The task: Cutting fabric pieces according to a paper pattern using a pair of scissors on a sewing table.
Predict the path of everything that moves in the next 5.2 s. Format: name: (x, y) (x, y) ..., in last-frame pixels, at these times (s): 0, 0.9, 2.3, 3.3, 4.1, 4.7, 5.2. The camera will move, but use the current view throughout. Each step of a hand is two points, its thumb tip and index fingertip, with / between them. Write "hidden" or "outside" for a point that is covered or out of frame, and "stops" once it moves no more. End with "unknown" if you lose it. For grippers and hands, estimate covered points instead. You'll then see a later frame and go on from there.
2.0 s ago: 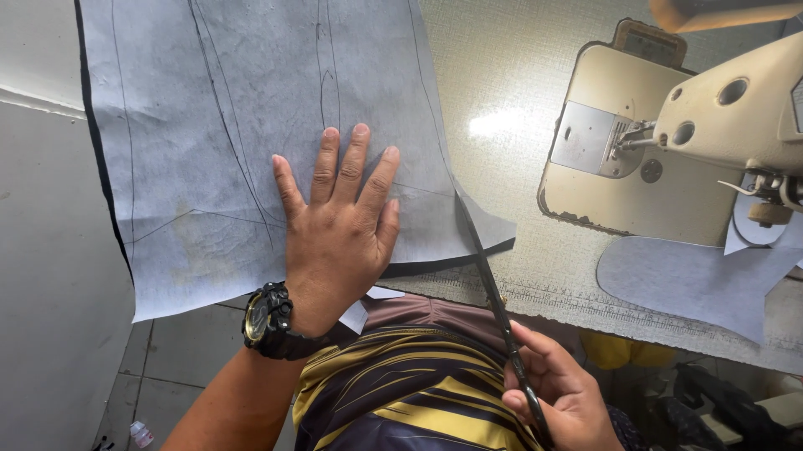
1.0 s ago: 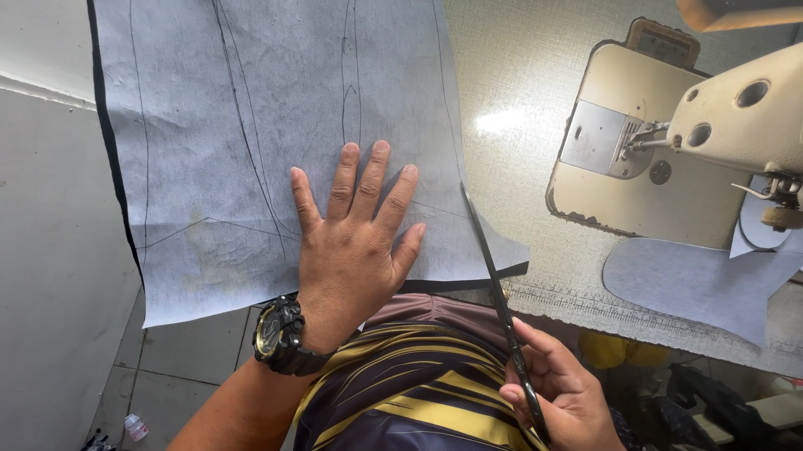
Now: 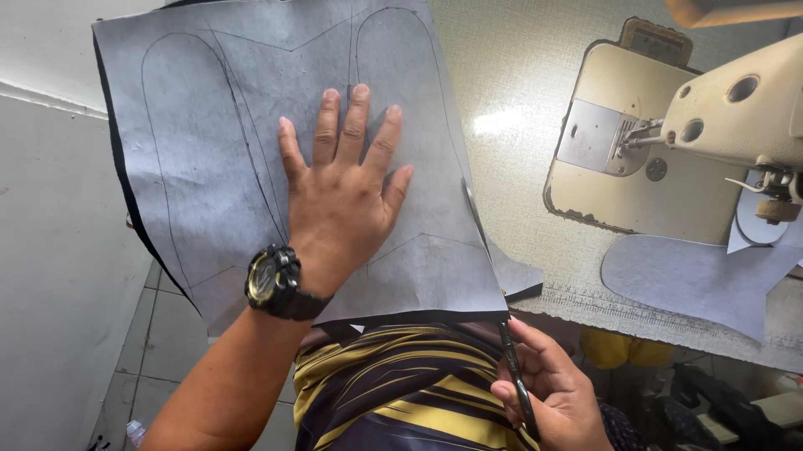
black tailor's scissors: (504, 319) (494, 281) (484, 263) (491, 251) (495, 267) (500, 288) (503, 305)
large pattern sheet with black fabric backing: (299, 169) (310, 201) (319, 220) (313, 195) (305, 182) (281, 155) (276, 139)
left hand: (410, 169)/(397, 113) (422, 213)/(410, 162) (430, 243)/(421, 192) (409, 255)/(412, 216) (423, 239)/(382, 156) (403, 238)/(394, 148) (438, 205)/(410, 123)
right hand: (496, 385)/(509, 317) (487, 368)/(500, 302) (472, 347)/(490, 282) (487, 340)/(499, 273) (491, 355)/(500, 291) (502, 379)/(510, 311) (506, 397)/(514, 328)

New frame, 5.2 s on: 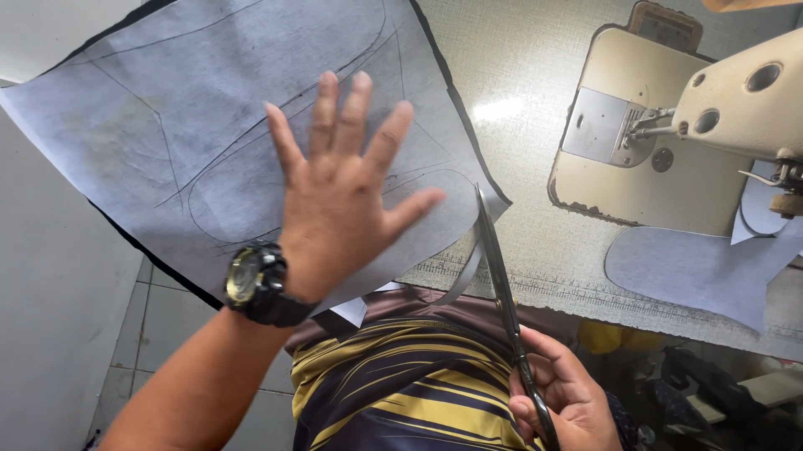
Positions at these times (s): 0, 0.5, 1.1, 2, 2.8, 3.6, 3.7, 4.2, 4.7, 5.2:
black tailor's scissors: (506, 304) (509, 296) (507, 301) (511, 316) (513, 321) (509, 319) (507, 317) (510, 320) (501, 309) (491, 310)
large pattern sheet with black fabric backing: (270, 138) (282, 135) (280, 132) (335, 139) (364, 135) (366, 138) (366, 139) (365, 140) (359, 148) (376, 157)
left hand: (441, 205)/(411, 119) (451, 226)/(425, 130) (446, 225)/(428, 134) (436, 257)/(459, 176) (438, 280)/(445, 168) (424, 288)/(453, 183) (424, 288)/(453, 183) (425, 286)/(448, 173) (393, 275)/(383, 152) (403, 291)/(399, 173)
right hand: (510, 399)/(517, 328) (520, 383)/(519, 315) (517, 387)/(519, 317) (534, 408)/(526, 336) (546, 412)/(529, 339) (552, 404)/(528, 331) (551, 405)/(527, 331) (556, 397)/(529, 332) (548, 390)/(520, 324) (539, 393)/(513, 324)

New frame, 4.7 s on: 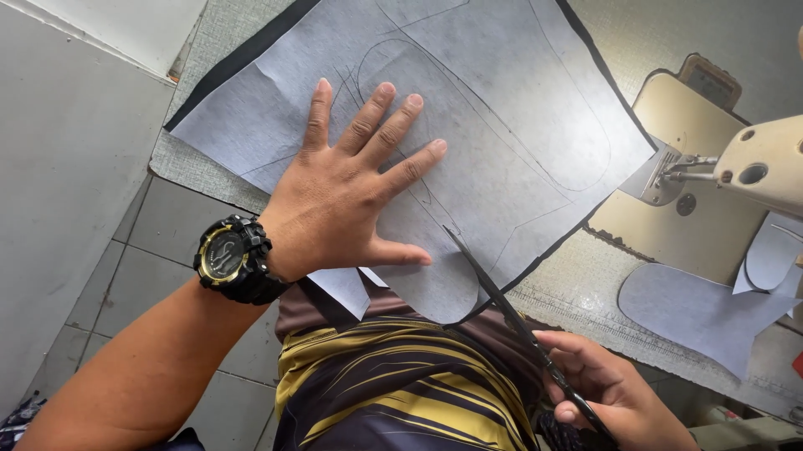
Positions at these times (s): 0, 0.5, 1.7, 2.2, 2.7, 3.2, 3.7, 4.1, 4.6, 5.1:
black tailor's scissors: (516, 321) (507, 320) (484, 315) (471, 297) (457, 285) (441, 267) (436, 260) (445, 255) (569, 309) (528, 365)
large pattern sheet with black fabric backing: (420, 138) (434, 149) (457, 169) (463, 169) (464, 175) (459, 171) (461, 170) (463, 171) (458, 100) (435, 86)
left hand: (427, 269)/(443, 145) (435, 287)/(454, 170) (372, 203)/(341, 125) (371, 203)/(342, 127) (371, 205)/(342, 128) (370, 206)/(342, 129) (371, 206)/(344, 130) (359, 168)/(363, 122) (371, 152)/(345, 80) (438, 192)/(421, 159)
right hand: (555, 405)/(532, 338) (546, 407)/(526, 337) (500, 404)/(494, 329) (482, 383)/(478, 314) (463, 373)/(464, 303) (451, 356)/(454, 288) (443, 348)/(448, 280) (461, 345)/(459, 275) (580, 412)/(582, 334) (562, 441)/(547, 393)

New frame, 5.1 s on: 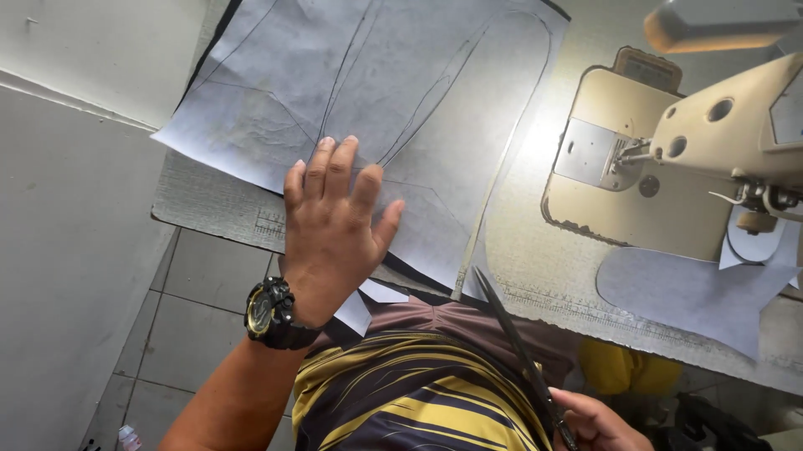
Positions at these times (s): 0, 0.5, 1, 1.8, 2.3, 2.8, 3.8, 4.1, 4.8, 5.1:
black tailor's scissors: (527, 363) (509, 356) (501, 339) (495, 329) (491, 324) (483, 320) (484, 325) (499, 336) (492, 331) (493, 319)
large pattern sheet with black fabric backing: (376, 113) (377, 130) (367, 137) (377, 142) (375, 139) (366, 129) (359, 145) (362, 147) (364, 146) (376, 143)
left hand: (398, 203)/(375, 177) (394, 225)/(374, 188) (394, 224)/(372, 189) (396, 232)/(374, 198) (394, 235)/(375, 199) (369, 252)/(368, 201) (384, 259)/(370, 204) (389, 255)/(373, 204) (384, 262)/(372, 205) (361, 269)/(365, 212)
right hand: (567, 437)/(549, 390) (528, 437)/(518, 368) (518, 422)/(513, 354) (511, 421)/(510, 348) (514, 421)/(508, 347) (521, 403)/(503, 333) (497, 406)/(497, 340) (505, 422)/(510, 351) (505, 423)/(507, 351) (539, 406)/(517, 335)

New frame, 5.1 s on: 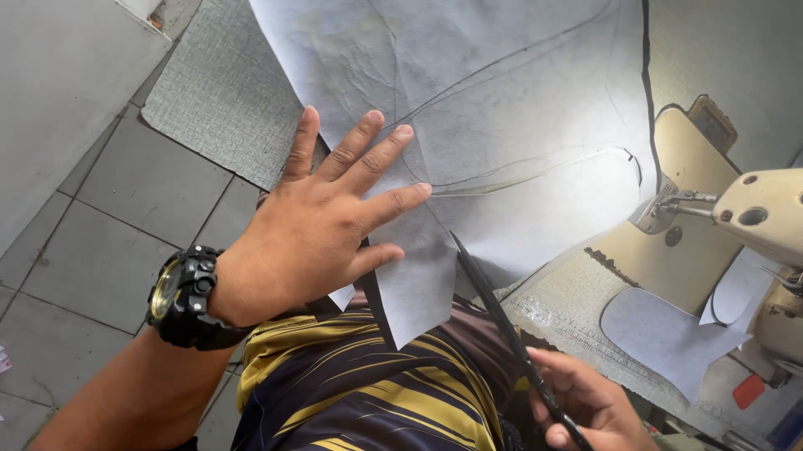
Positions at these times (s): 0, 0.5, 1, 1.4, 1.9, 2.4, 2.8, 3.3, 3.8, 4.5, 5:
black tailor's scissors: (508, 332) (506, 314) (502, 313) (491, 304) (487, 302) (506, 318) (516, 337) (545, 347) (512, 344) (527, 338) (536, 338)
large pattern sheet with black fabric backing: (470, 119) (472, 116) (469, 114) (469, 112) (464, 111) (469, 116) (489, 125) (484, 110) (473, 110) stops
round-tipped pale pattern cutout: (540, 213) (540, 213) (540, 213) (540, 213) (540, 213) (540, 213) (540, 213) (583, 198) (585, 205) (583, 168) (592, 160)
left hand: (400, 254)/(425, 192) (397, 254)/(421, 195) (398, 253)/(422, 181) (396, 255)/(415, 172) (397, 255)/(413, 168) (399, 259)/(418, 169) (470, 253)/(478, 195) (507, 226)/(496, 195) (537, 210)/(529, 194) (559, 190)/(572, 176) (564, 187)/(578, 169)
right hand: (544, 430)/(528, 354) (540, 404)/(520, 330) (533, 407)/(519, 334) (518, 399)/(508, 327) (509, 392)/(499, 321) (551, 423)/(538, 349) (553, 434)/(541, 362) (564, 443)/(559, 368) (522, 439)/(535, 365) (558, 426)/(559, 362) (564, 428)/(569, 363)

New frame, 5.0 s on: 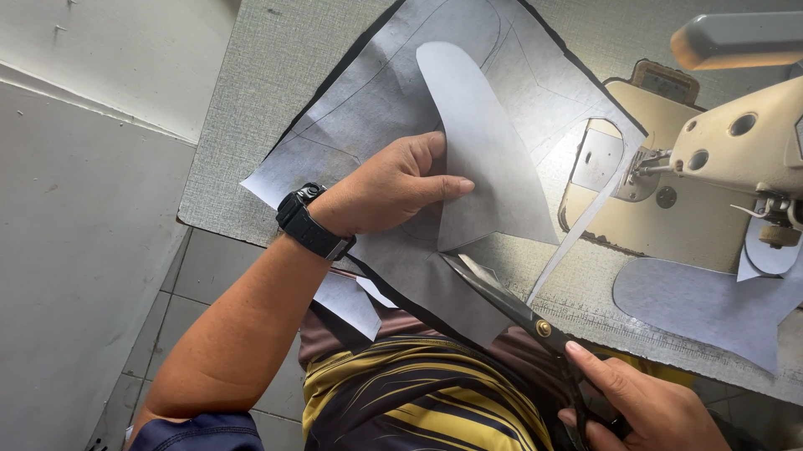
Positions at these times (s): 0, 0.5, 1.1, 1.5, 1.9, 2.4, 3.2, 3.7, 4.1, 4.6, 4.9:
black tailor's scissors: (543, 328) (534, 324) (541, 314) (543, 314) (535, 306) (529, 380) (538, 415) (544, 417) (539, 352) (527, 338) (545, 338)
large pattern sheet with black fabric backing: (414, 144) (414, 144) (414, 144) (414, 144) (414, 144) (414, 144) (414, 144) (414, 144) (414, 144) (414, 144) (421, 170)
round-tipped pale pattern cutout: (484, 157) (486, 160) (487, 161) (485, 159) (484, 159) (525, 213) (774, 271) (743, 231) stops
left hand: (470, 184)/(491, 165) (467, 186)/(491, 166) (472, 191)/(495, 172) (475, 191)/(497, 177) (476, 192)/(495, 177) (534, 245)/(547, 232) (761, 273)/(757, 268) outside unknown
right hand: (595, 416)/(576, 345) (591, 410)/(566, 342) (606, 401)/(573, 334) (610, 405)/(571, 328) (608, 395)/(567, 324) outside/(555, 392) outside/(559, 428) outside/(566, 436) (558, 448)/(563, 372) (547, 430)/(547, 352) (589, 426)/(568, 351)

